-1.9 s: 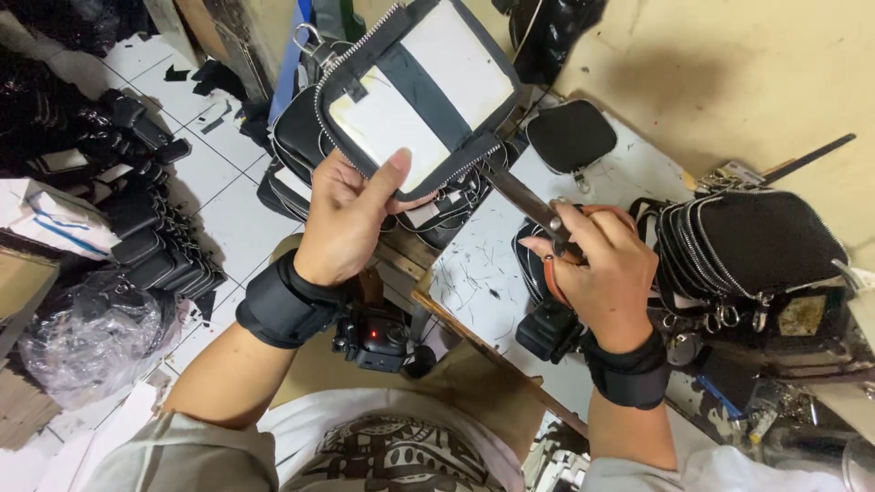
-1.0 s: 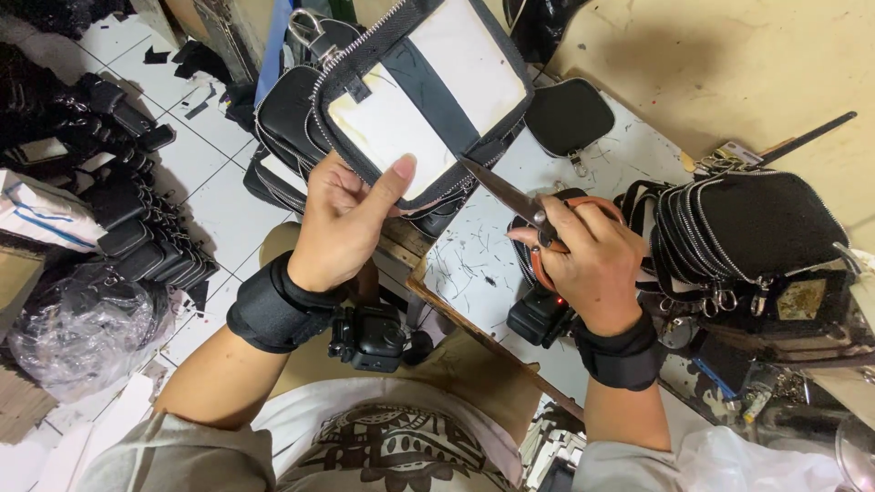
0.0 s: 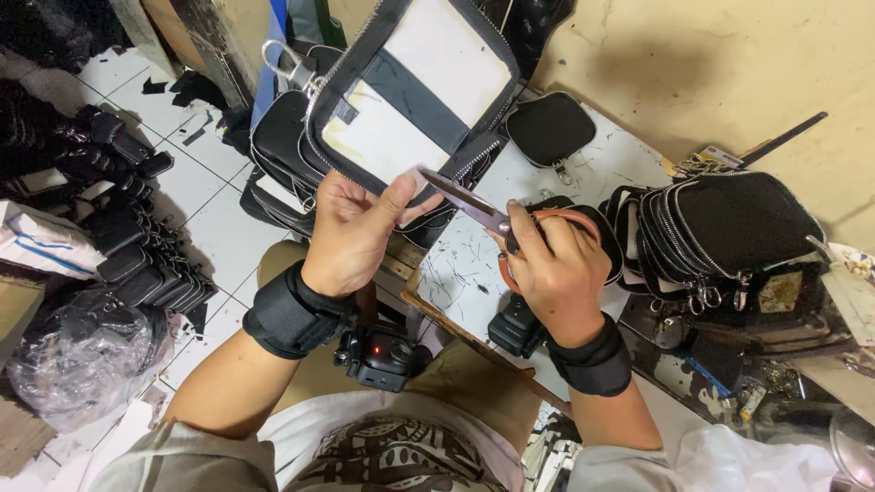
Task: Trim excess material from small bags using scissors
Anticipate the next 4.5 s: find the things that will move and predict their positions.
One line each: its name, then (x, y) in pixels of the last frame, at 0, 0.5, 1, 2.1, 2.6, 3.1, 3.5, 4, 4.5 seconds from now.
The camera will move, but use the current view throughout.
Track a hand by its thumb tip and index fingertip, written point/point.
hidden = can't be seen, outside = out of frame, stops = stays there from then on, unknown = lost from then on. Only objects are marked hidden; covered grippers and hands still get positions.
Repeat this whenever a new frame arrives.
large orange-handled scissors: (506, 227) (552, 210) (553, 213) (691, 290) (751, 343) (779, 283) (774, 243) (777, 231) (701, 232)
black zip pouch with white striped back: (413, 90) (404, 98) (410, 106) (501, 174) (599, 253) (611, 251) stops
black zip pouch with white striped back: (550, 128) (550, 128) (550, 128) (550, 128) (550, 128) (550, 128) (550, 128) (539, 146) (577, 54)
left hand: (409, 181)/(403, 156) (401, 181)/(400, 167) (414, 185)/(416, 164) (447, 220)/(444, 195) (518, 234)/(562, 231) (511, 218)/(554, 197) (508, 194)/(537, 152) (515, 200)/(524, 162) (509, 21)/(516, 33)
right hand: (497, 230)/(513, 209) (529, 209)/(564, 192) (527, 208)/(558, 191) (652, 269)/(667, 262) (709, 320)/(737, 310) (733, 277)/(746, 260) (729, 240)/(727, 229) (742, 230)/(718, 217) (664, 223)/(677, 206)

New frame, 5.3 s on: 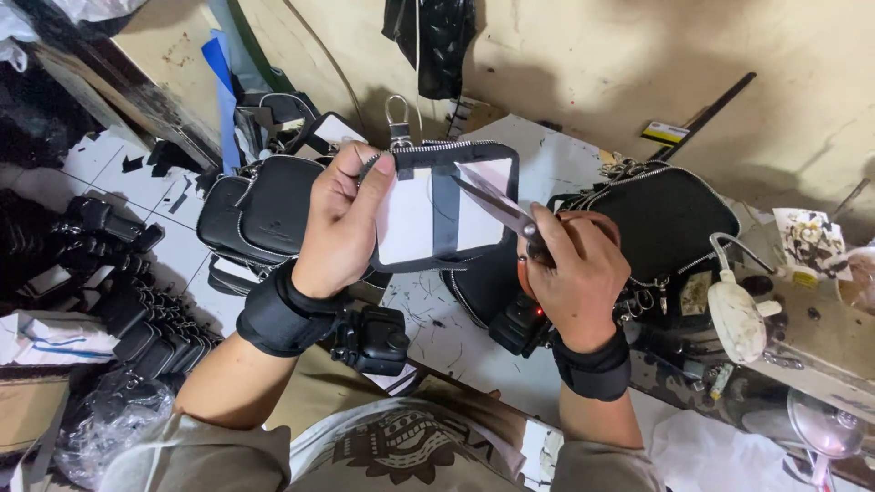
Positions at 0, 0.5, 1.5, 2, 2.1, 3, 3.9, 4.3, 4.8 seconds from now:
large orange-handled scissors: (530, 230) (530, 228) (533, 232) (526, 233) (525, 233) (533, 224) (519, 233) (508, 238) (526, 232)
left hand: (382, 155)/(389, 175) (392, 156)/(402, 176) (393, 163)/(401, 185) (393, 162)/(401, 185) (397, 166)/(404, 189) (391, 164)/(399, 170) (388, 185)/(422, 151) (393, 193)/(437, 173) (395, 206)/(420, 160)
right hand: (534, 228)/(532, 204) (539, 229)/(536, 206) (538, 230)/(543, 210) (540, 232)/(537, 212) (534, 232)/(535, 211) (539, 225)/(540, 207) (529, 234)/(525, 213) (528, 239)/(519, 219) (528, 232)/(527, 212)

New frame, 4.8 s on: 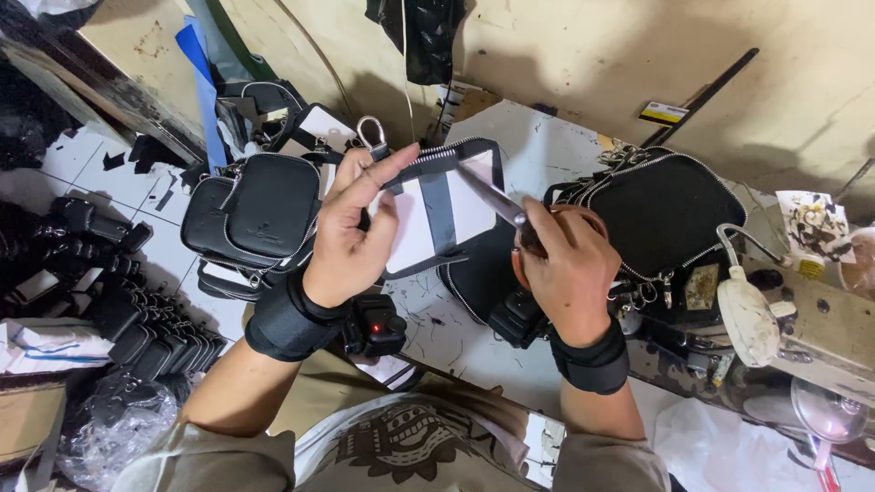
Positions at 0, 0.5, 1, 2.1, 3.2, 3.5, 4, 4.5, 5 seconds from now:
large orange-handled scissors: (522, 220) (502, 225) (523, 222) (530, 223) (522, 235) (548, 226) (591, 208) (539, 230) (528, 231)
black zip pouch with white striped back: (435, 208) (436, 207) (429, 201) (423, 213) (412, 241) (428, 219) (473, 217) (392, 130) (373, 129)
left hand: (384, 199)/(408, 150) (404, 196)/(425, 168) (391, 195)/(409, 172) (393, 208)/(415, 192) (387, 219)/(408, 211) (397, 196)/(412, 173) (439, 234)/(447, 182) (376, 162)/(366, 125) (364, 161)/(348, 124)
right hand: (525, 220)/(523, 199) (525, 228)/(508, 207) (530, 224)/(524, 202) (545, 223)/(526, 200) (532, 232)/(520, 219) (520, 233)/(539, 207) (548, 214)/(564, 192) (505, 243)/(536, 206) (503, 237)/(525, 204)

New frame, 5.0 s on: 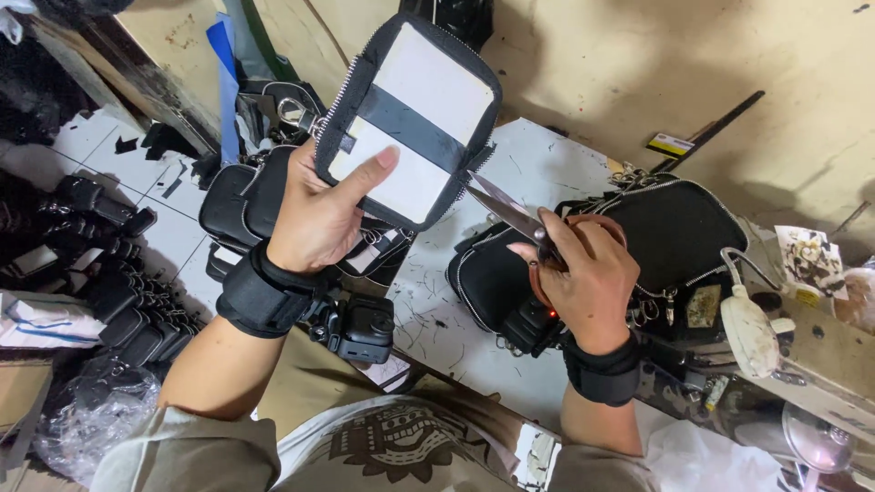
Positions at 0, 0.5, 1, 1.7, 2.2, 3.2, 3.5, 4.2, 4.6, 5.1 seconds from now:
large orange-handled scissors: (541, 235) (538, 236) (564, 222) (571, 225) (558, 230) (575, 234) (646, 253) (640, 267) stops
black zip pouch with white striped back: (407, 123) (416, 128) (424, 121) (423, 123) (423, 128) (432, 145) (489, 215) (506, 218) (512, 265) (500, 259)
small stack of black zip pouches: (491, 282) (491, 282) (491, 282) (491, 282) (491, 282) (491, 282) (491, 282) (491, 282) (491, 282) (507, 262)
left hand: (396, 152)/(384, 116) (405, 151)/(396, 125) (399, 156)/(393, 138) (401, 160)/(395, 147) (404, 161)/(396, 157) (412, 174)/(407, 153) (482, 229)/(474, 199) (491, 234)/(496, 221) (493, 337)/(505, 260) (484, 314)/(536, 297)
right hand: (516, 240)/(541, 209) (513, 238)/(538, 213) (538, 222)/(570, 202) (545, 218)/(570, 201) (555, 225)/(562, 209) (540, 228)/(570, 209) (597, 237)/(632, 225) (598, 257)/(631, 233) (592, 256)/(623, 232) (591, 257)/(620, 230)

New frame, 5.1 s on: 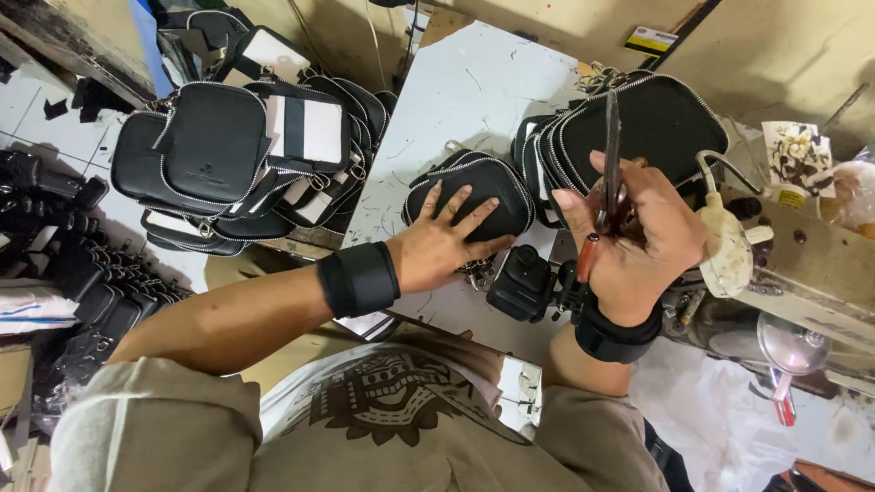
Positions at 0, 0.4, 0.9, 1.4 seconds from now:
large orange-handled scissors: (608, 202) (600, 196) (597, 199) (589, 205)
black zip pouch with white striped back: (472, 201) (457, 187) (440, 98) (463, 54)
small stack of black zip pouches: (466, 208) (455, 195) (442, 107) (462, 65)
left hand: (460, 261)/(512, 238) (444, 252)/(500, 214) (454, 169)/(487, 113) (480, 126)/(512, 63)
right hand: (559, 194)/(594, 159) (555, 193)/(587, 160) (551, 192)/(583, 162) (545, 197)/(577, 167)

